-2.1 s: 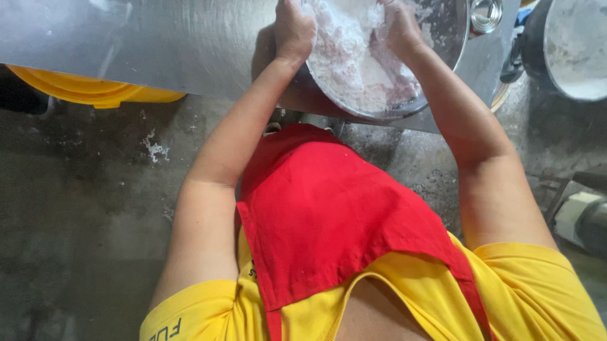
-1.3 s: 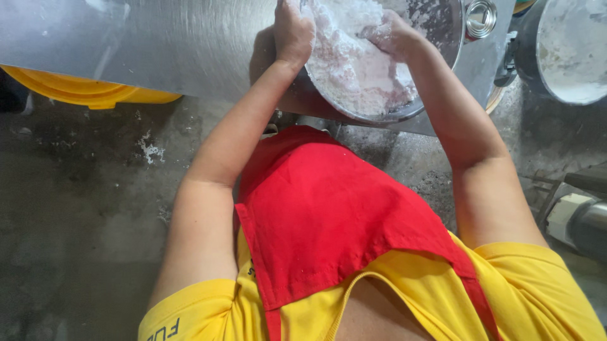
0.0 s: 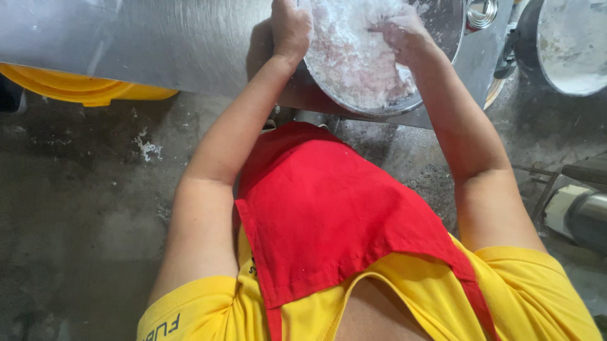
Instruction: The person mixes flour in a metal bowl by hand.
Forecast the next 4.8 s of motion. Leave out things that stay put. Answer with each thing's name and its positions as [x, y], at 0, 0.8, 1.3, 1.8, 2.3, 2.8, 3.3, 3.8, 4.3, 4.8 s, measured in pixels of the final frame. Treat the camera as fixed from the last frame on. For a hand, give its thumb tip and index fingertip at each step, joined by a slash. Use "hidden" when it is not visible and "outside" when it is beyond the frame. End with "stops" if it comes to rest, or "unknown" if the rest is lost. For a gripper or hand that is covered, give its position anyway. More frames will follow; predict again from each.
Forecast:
right hand: [377, 28]/[374, 22] [369, 9]/[365, 20] [387, 7]/[381, 7] [354, 13]/[351, 17] outside [366, 7]/[368, 10] [423, 12]/[421, 14] [372, 23]/[367, 22] [411, 8]/[416, 11] [367, 27]/[363, 24]

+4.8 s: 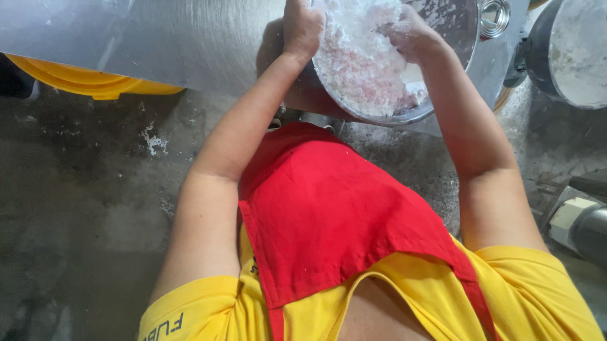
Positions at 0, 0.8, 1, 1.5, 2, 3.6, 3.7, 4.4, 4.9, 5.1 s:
large metal mixing bowl: [393, 45] [394, 46] [394, 47] [394, 47] [392, 48] hidden [368, 44] [372, 51] stops
white and pink flour mixture: [366, 57] [372, 59] [373, 59] [363, 61] [376, 64] [349, 56] [346, 56] [352, 63] stops
right hand: [377, 28]/[373, 24] [408, 17]/[402, 7] [415, 5]/[413, 13] outside/[369, 9] [417, 20]/[421, 28] [386, 33]/[389, 27] [370, 30]/[373, 30] [372, 26]/[374, 25] [391, 10]/[392, 10] [401, 13]/[403, 12]

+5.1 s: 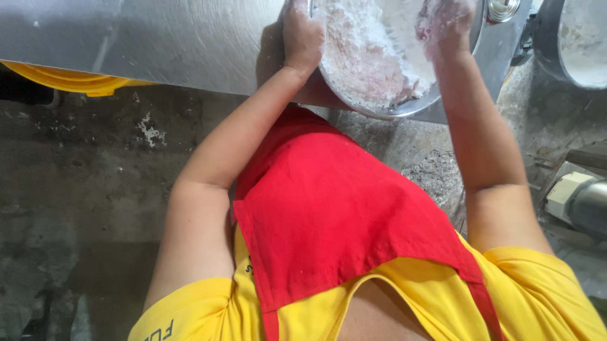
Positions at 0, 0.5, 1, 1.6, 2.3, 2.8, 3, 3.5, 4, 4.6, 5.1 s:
white and pink flour mixture: [372, 53] [376, 50] [375, 42] [379, 36] [372, 49] [373, 50] [378, 51] [371, 49] [374, 50] [369, 50] [376, 54]
left hand: [315, 11]/[313, 0] [319, 13]/[316, 7] [317, 8]/outside [318, 18]/outside [317, 15]/outside stops
right hand: outside [407, 31]/[411, 13] [362, 59]/[367, 25] outside/[413, 11] [375, 19]/[376, 1] [412, 11]/[405, 28] [425, 11]/[418, 13] [383, 22]/[384, 9] outside [367, 10]/[369, 7] outside/[402, 8]

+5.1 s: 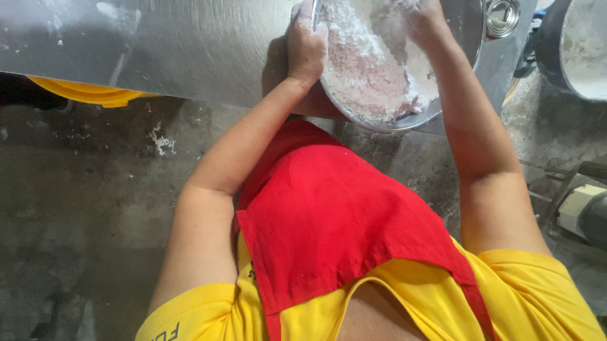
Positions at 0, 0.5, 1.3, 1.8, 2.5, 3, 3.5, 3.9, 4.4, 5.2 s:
left hand: [318, 24]/[316, 4] [321, 9]/[318, 8] stops
right hand: [401, 4]/[400, 17] [330, 14]/[338, 10] [367, 12]/[366, 8] [367, 26]/[368, 7] [339, 42]/[338, 24] [408, 5]/[405, 11] [343, 34]/[342, 11] [377, 29]/[379, 16] [344, 39]/[346, 24] [363, 48]/[362, 26]

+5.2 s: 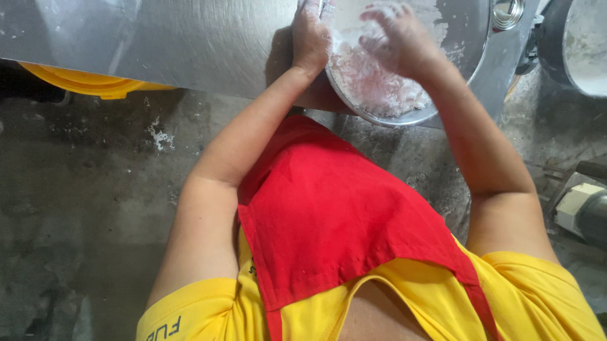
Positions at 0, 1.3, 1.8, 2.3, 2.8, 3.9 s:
right hand: [366, 45]/[366, 23] [376, 8]/[377, 8] [365, 28]/[364, 14] unknown

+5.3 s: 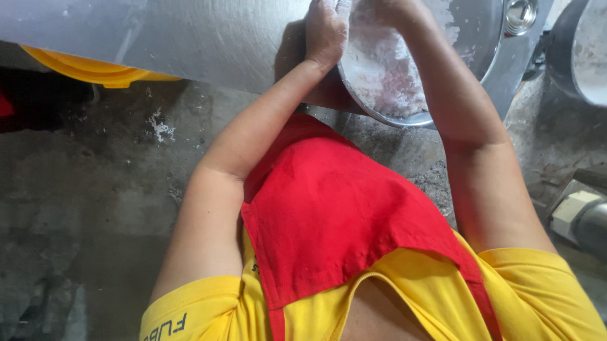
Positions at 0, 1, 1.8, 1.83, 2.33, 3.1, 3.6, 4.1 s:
large metal mixing bowl: [419, 46] [417, 63] [411, 62] [410, 63] [415, 65] [408, 59] stops
white and pink flour mixture: [385, 60] [390, 69] [395, 73] [394, 74] [391, 73] [391, 70] [385, 68] [391, 68]
left hand: outside/[342, 3] [345, 19]/[341, 27] [331, 22]/[330, 27] [332, 23]/[331, 27] [342, 23]/[339, 25] [335, 14]/[331, 23] stops
right hand: [369, 18]/[372, 12] [386, 87]/[381, 35] [450, 41]/[453, 32] [446, 51]/[454, 37] [389, 48]/[398, 36] [429, 54]/[440, 35] [404, 31]/[396, 30] [430, 18]/[428, 26]

